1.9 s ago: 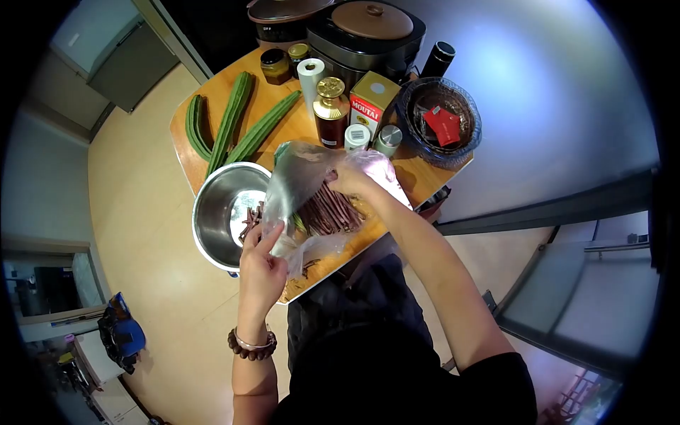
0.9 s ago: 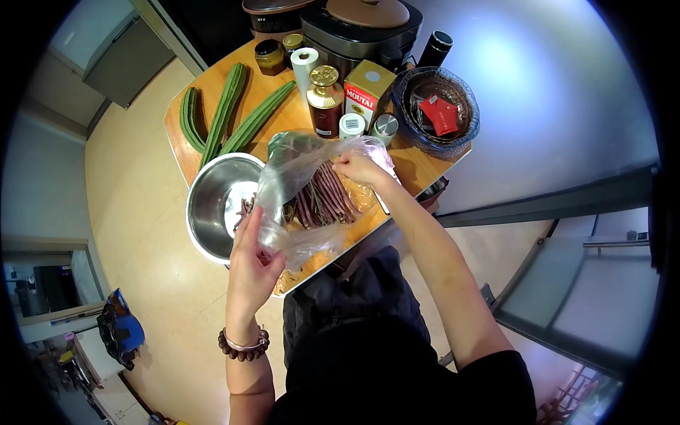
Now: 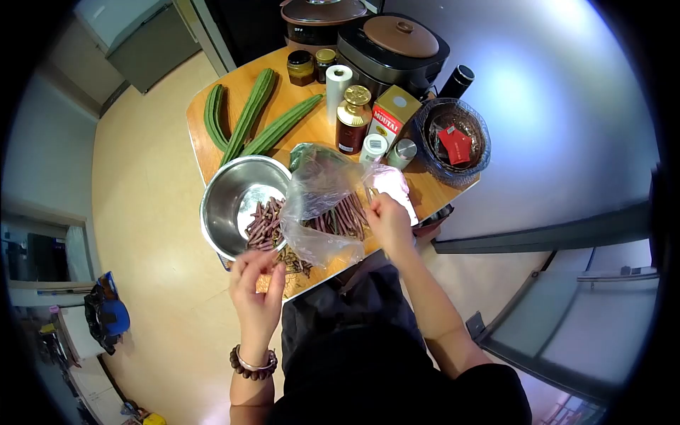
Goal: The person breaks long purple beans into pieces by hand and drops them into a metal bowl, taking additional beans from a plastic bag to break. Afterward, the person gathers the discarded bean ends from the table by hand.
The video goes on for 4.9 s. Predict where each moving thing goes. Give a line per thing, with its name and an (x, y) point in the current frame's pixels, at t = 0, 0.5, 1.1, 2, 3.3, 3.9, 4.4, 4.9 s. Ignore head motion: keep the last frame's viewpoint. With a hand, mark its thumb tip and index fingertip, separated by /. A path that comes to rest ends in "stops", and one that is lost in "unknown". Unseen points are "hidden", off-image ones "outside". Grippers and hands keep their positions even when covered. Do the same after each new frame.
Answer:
long purple bean: (368, 195) (212, 282) (202, 301) (215, 290) (219, 263) (225, 247) (229, 253) hidden
left hand: (282, 268)/(274, 253) (235, 285)/(243, 283) (233, 305)/(230, 299) (238, 305)/(221, 279) (213, 256)/(221, 257) (226, 253)/(228, 252) (229, 253)/(236, 254) (274, 272)/(274, 269)
right hand: (371, 211)/(371, 207) (256, 279)/(255, 268) (239, 312)/(237, 308) (230, 302)/(230, 293) (223, 269)/(224, 267) (229, 251)/(227, 245) (236, 258)/(228, 253) (287, 289)/(276, 290)

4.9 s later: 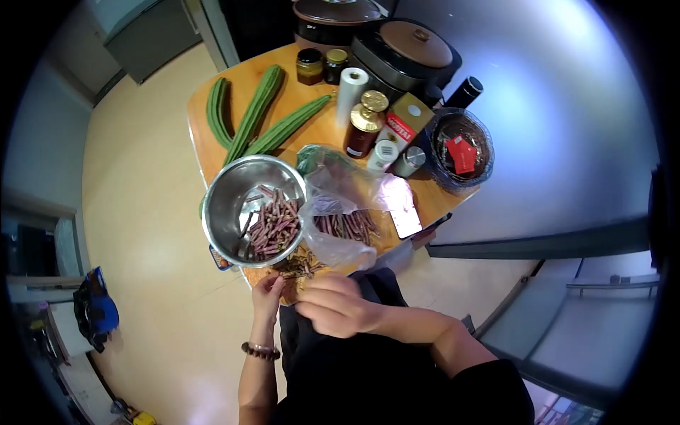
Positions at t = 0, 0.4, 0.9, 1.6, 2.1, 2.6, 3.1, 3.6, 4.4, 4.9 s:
long curved purple bean: hidden hidden (358, 221) (362, 212) (433, 229) (221, 330) (195, 322) (192, 317) (186, 315) (206, 323)
left hand: (280, 277)/(279, 274) (351, 277)/(338, 259) (325, 279)/(319, 268) (328, 284)/(321, 272) (319, 289)/(310, 279) (268, 314)/(265, 300) (223, 319)/(222, 309) (233, 317)/(222, 300) (238, 318)/(234, 304) (236, 353)/(224, 306)
right hand: (313, 302)/(302, 304) (366, 227)/(363, 225) (355, 236)/(362, 231) (365, 221)/(369, 218) (456, 251)/(457, 247) (287, 326)/(281, 305) (238, 333)/(232, 323) (244, 321)/(236, 316) (246, 322)/(240, 315) (282, 300)/(275, 299)

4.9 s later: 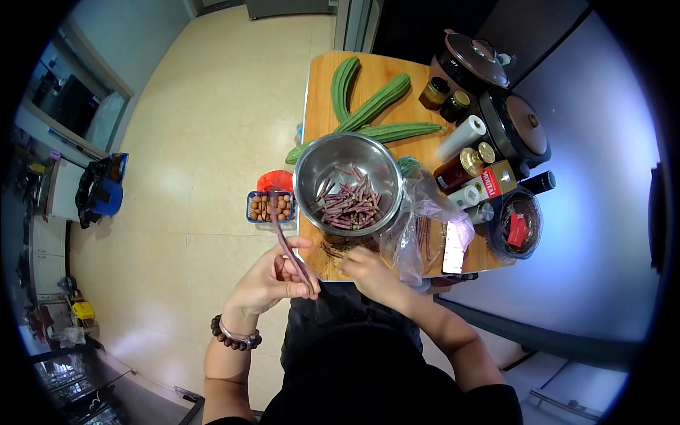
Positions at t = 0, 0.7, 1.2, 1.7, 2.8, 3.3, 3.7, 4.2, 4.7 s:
long curved purple bean: (289, 252) (242, 222) (275, 222) (267, 194) (322, 206) (317, 194) (298, 219) (308, 216) (316, 214)
left hand: (310, 294)/(316, 245) (314, 246)/(312, 231) (296, 230)/(307, 223) (328, 244)/(314, 203) (338, 248)/(341, 209) (339, 254)/(334, 202) (314, 227)/(320, 227) (323, 229)/(329, 226) (313, 218)/(309, 208)
right hand: (351, 269)/(346, 265) (322, 248)/(321, 240) (364, 192)/(367, 180) (313, 236)/(315, 226) (358, 200)/(360, 198) (324, 234)/(323, 228) (328, 241)/(329, 234) (344, 208)/(344, 199) (325, 229)/(333, 226)

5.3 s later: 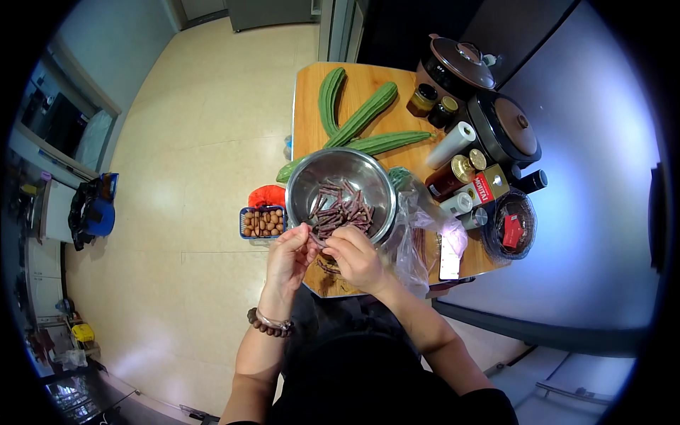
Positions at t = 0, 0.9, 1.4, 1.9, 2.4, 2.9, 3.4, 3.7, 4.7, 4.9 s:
long curved purple bean: (317, 241) (331, 207) (331, 215) (335, 217) (340, 222) hidden hidden hidden hidden hidden
left hand: (301, 224)/(307, 227) (328, 201)/(329, 202) (328, 213)/(328, 216) (330, 213)/(338, 218) (336, 224)/(334, 220) (320, 217)/(322, 217) (336, 268)/(334, 269) (350, 290)/(347, 272) (397, 279)/(401, 251) (394, 275)/(400, 248)
right hand: (326, 253)/(329, 242) (332, 217)/(334, 203) (338, 221)/(337, 217) (340, 221)/(340, 212) (343, 228)/(345, 219) (362, 198)/(362, 193) (386, 265)/(387, 260) (427, 266)/(430, 259) (407, 246)/(411, 243) (428, 231)/(431, 232)

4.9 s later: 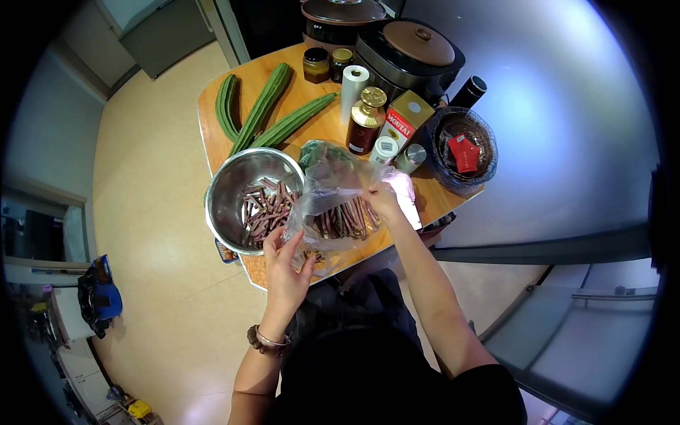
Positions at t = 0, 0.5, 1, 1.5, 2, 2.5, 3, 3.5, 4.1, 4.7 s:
purple bean with pale green tip: (361, 204) (366, 226) (232, 253) (197, 305) (214, 301) (219, 293) (217, 294) (215, 304) (214, 282) (209, 281)
left hand: (311, 259)/(301, 231) (300, 250)/(285, 224) (268, 282)/(273, 278) (222, 298)/(226, 292) (242, 308)/(245, 304) (239, 294)/(243, 291) (239, 291)/(243, 289) (241, 337)/(242, 316) (246, 304)/(226, 268) (225, 277)/(227, 271)
right hand: (360, 193)/(365, 192) (354, 215)/(353, 216) (238, 256)/(239, 251) (230, 302)/(224, 295) (248, 316)/(248, 311) (244, 304)/(238, 298) (248, 293)/(246, 293) (286, 257)/(282, 252) (231, 298)/(232, 289) (234, 281)/(226, 273)

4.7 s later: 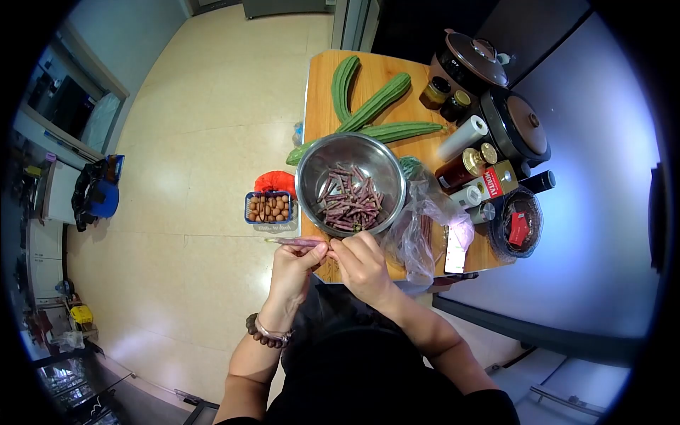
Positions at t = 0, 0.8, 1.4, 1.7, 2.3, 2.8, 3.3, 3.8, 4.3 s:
clear plastic bag of purple beans: (422, 224) (422, 224) (422, 224) (422, 224) (422, 224) (422, 224) (422, 224) (421, 228) (408, 226)
purple bean with pale green tip: (302, 242) (310, 230) (327, 246) (320, 268) (334, 245) (331, 249) hidden hidden hidden
left hand: (322, 245)/(322, 240) (315, 234)/(323, 233) (336, 258)/(339, 254) (324, 294)/(331, 273) (344, 269)/(339, 222) (326, 247)/(327, 248) (337, 260)/(331, 252) (368, 179)/(367, 180) (379, 177)/(377, 176)
right hand: (334, 254)/(335, 242) (326, 250)/(329, 229) (349, 263)/(344, 259) (385, 236)/(382, 233) (337, 255)/(341, 246) (340, 258)/(340, 251) (463, 208)/(463, 197) (429, 274)/(427, 269) (447, 231)/(451, 215)

